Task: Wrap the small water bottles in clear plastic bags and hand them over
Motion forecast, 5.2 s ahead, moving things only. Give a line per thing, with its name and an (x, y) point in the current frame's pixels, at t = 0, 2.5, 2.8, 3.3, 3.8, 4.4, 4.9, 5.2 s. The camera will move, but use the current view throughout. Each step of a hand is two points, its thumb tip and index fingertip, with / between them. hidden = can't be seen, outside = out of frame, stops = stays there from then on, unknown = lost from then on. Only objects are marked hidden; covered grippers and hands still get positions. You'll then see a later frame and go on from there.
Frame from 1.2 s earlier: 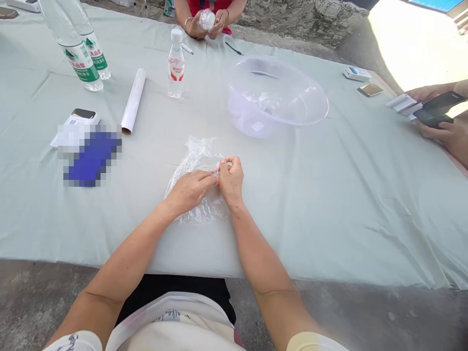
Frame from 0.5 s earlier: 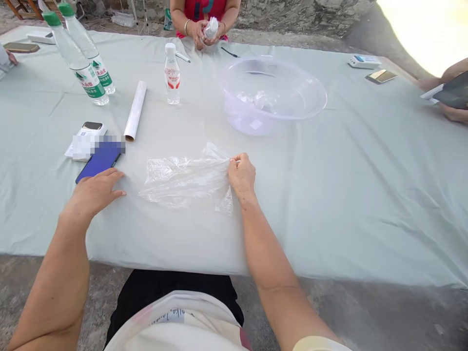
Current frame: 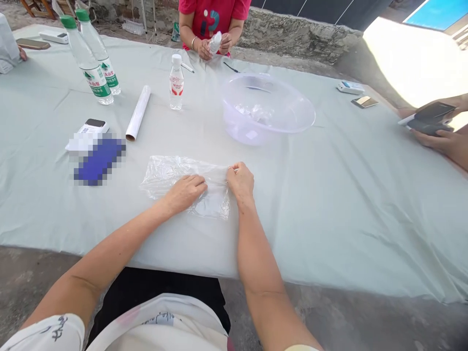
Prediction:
small water bottle with red label: (176, 84) (206, 196) (206, 187) (207, 178) stops
clear plastic wrap sheet: (186, 185) (165, 184) (165, 184) (165, 184) (165, 184) (165, 184) (176, 188) (176, 186)
left hand: (198, 188)/(205, 190) (199, 200)/(185, 172) (199, 201)/(185, 170) (198, 202)/(183, 171) (199, 204)/(184, 172) (197, 197)/(182, 171) (158, 167)/(151, 156) (234, 193)/(233, 193)
right hand: (232, 169)/(231, 170) (204, 177)/(190, 180) unknown

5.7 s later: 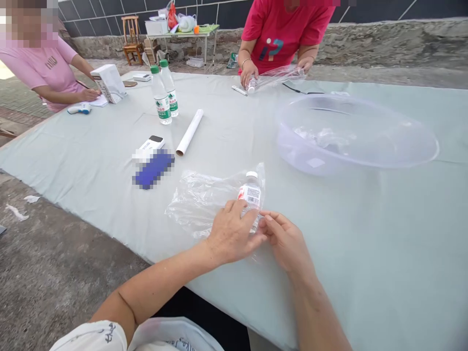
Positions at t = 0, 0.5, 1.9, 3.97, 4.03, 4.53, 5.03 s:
small water bottle with red label: (249, 200) (246, 198) (246, 206) (232, 191) (231, 188) (225, 188) (211, 198)
clear plastic wrap sheet: (216, 202) (210, 204) (203, 204) (195, 199) (193, 199) (203, 202) (188, 201)
left hand: (260, 234)/(255, 216) (253, 228)/(255, 216) (242, 231)/(244, 220) unknown
right hand: (263, 212)/(258, 214) (265, 210)/(252, 211) (273, 184)/(266, 186) (211, 214)/(229, 194) (205, 214)/(224, 194) (195, 214)/(209, 192) (215, 195)/(214, 189)

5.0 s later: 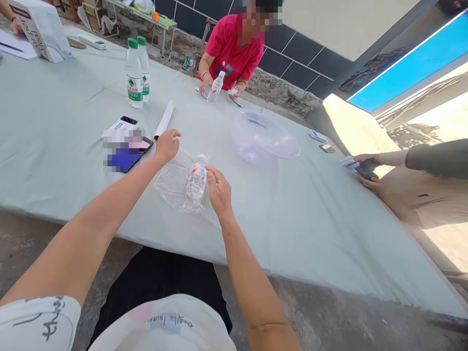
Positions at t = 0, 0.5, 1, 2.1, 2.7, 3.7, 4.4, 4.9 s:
small water bottle with red label: (197, 180) (180, 177) (155, 161) (223, 171) (225, 122) (225, 119) (226, 118) (237, 94)
small water bottle with red label: (216, 88) (216, 88) (216, 88) (216, 88) (216, 88) (201, 110) (198, 143) (198, 143)
clear plastic wrap sheet: (181, 182) (175, 181) (155, 161) (223, 171) (225, 122) (225, 119) (225, 118) (236, 93)
left hand: (174, 145)/(181, 141) (158, 170)/(160, 160) (160, 185)/(160, 165) (205, 167)/(214, 171) (218, 179)/(218, 166) (218, 181)/(222, 169) (218, 180)/(221, 174) (218, 180)/(222, 175)
right hand: (208, 174)/(202, 171) (184, 161)/(182, 175) (203, 165)/(197, 167) (247, 148)/(246, 154) (235, 94)/(230, 97) (201, 105)/(201, 99) (245, 105)/(243, 113) (261, 135)/(262, 135)

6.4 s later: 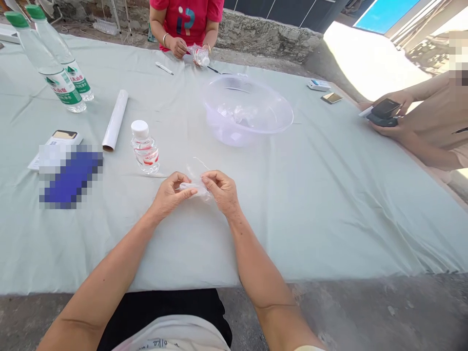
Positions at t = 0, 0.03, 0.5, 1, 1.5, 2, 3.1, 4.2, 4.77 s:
clear plastic wrap sheet: (195, 185) (196, 184) (208, 174) (203, 187) (202, 179) (197, 172) (205, 184) (185, 197) (197, 198)
left hand: (196, 188)/(188, 185) (195, 186)/(187, 185) (186, 178)/(184, 179) (200, 192)/(203, 198) (188, 179)/(187, 183) (185, 181)/(177, 182) (165, 166)/(165, 176) (130, 212)/(126, 205) (197, 209)/(200, 195)
right hand: (203, 177)/(202, 180) (206, 174)/(206, 178) (227, 164)/(228, 168) (212, 174)/(211, 177) (224, 171)/(224, 173) (224, 175)/(222, 169) (231, 188)/(223, 207) (222, 181)/(224, 184) (232, 181)/(230, 184)

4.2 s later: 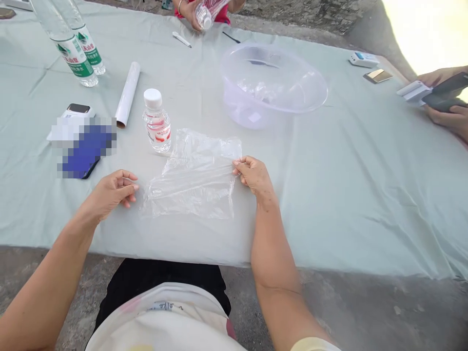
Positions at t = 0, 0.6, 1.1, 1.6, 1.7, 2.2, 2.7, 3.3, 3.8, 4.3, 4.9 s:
small water bottle with red label: (157, 123) (157, 123) (157, 123) (229, 153) (224, 168) (218, 178) stops
clear plastic wrap sheet: (194, 177) (206, 180) (189, 184) (189, 184) (189, 184) (189, 184) (189, 184) (189, 184) (191, 183) (184, 187) (180, 195)
left hand: (140, 187)/(136, 181) (206, 190)/(210, 176) (208, 194)/(204, 168) (205, 191)/(198, 168) unknown
right hand: (234, 163)/(236, 166) (245, 163)/(243, 167) (146, 143)/(154, 121) (225, 146)/(228, 156) (218, 162)/(227, 173) (215, 170)/(223, 185) (230, 196)/(230, 195) (252, 199)/(250, 206) (237, 186)/(236, 192) (219, 188)/(225, 187) (213, 195)/(225, 184)

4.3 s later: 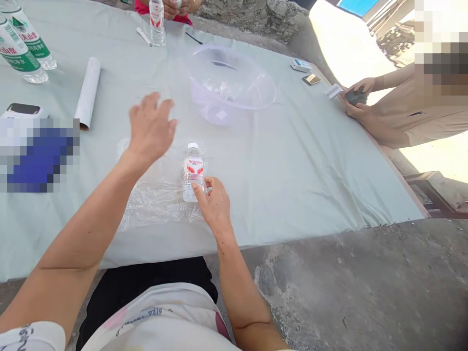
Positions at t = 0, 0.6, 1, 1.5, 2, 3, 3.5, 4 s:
small water bottle with red label: (193, 174) (193, 176) (191, 175) (192, 179) (177, 176) (170, 173) (145, 179) (81, 212)
clear plastic wrap sheet: (161, 187) (158, 196) (154, 194) (156, 201) (150, 204) (148, 207) (130, 193) (75, 214)
left hand: (176, 119)/(175, 108) (195, 152)/(197, 156) (186, 136)/(197, 144) (203, 148)/(204, 151) (160, 151)/(167, 157) (152, 178)/(160, 160) (104, 161)/(113, 145) (118, 226)/(85, 201)
right hand: (195, 183)/(201, 182) (190, 191)/(200, 179) (187, 198)/(199, 185) (188, 199)/(200, 186) (177, 205)/(176, 190) (160, 191)/(171, 165) (111, 229)/(125, 198) (94, 191)/(84, 195)

